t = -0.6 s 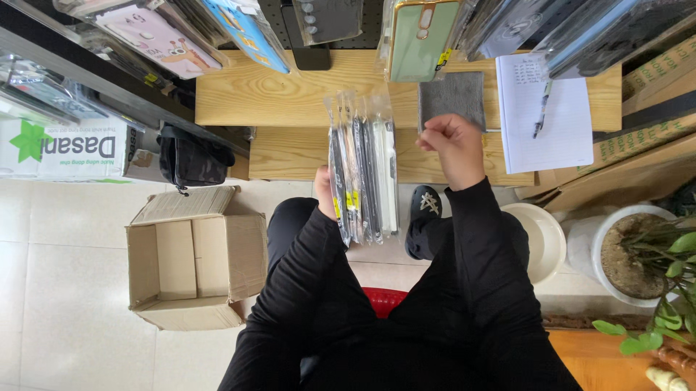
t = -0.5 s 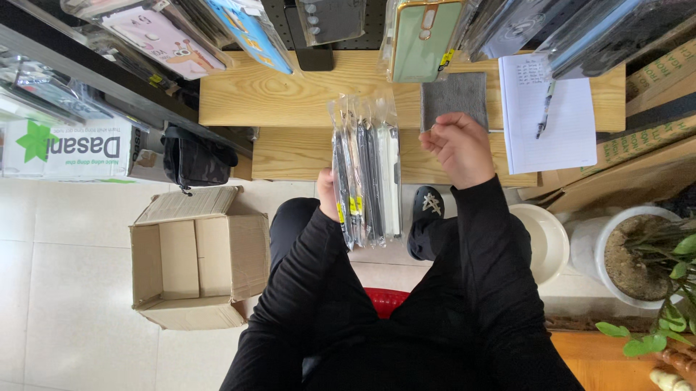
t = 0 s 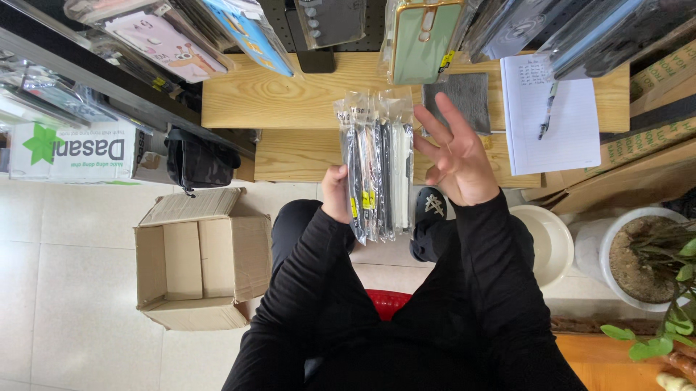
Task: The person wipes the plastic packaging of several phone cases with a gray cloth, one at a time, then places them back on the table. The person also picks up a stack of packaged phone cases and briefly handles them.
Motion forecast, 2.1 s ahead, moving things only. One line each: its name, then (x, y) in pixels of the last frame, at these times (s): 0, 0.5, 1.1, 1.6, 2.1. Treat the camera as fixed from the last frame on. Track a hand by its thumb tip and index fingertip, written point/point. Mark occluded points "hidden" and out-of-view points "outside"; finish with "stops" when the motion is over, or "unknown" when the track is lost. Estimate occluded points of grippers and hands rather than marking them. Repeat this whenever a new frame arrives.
stack of packaged phone cases: (376, 172) (413, 182) (376, 156) (371, 169) (373, 170)
thin yellow rubber band: (444, 147) (452, 160) (383, 182) (366, 185) (367, 190)
left hand: (346, 170)/(365, 168) (409, 201)/(415, 194) (358, 153)/(366, 158) (336, 166)/(351, 165) (343, 169)/(363, 162)
right hand: (439, 170)/(441, 105) (421, 214)/(436, 116) (385, 202)/(386, 191) (389, 184)/(392, 162) (375, 205)/(375, 163)

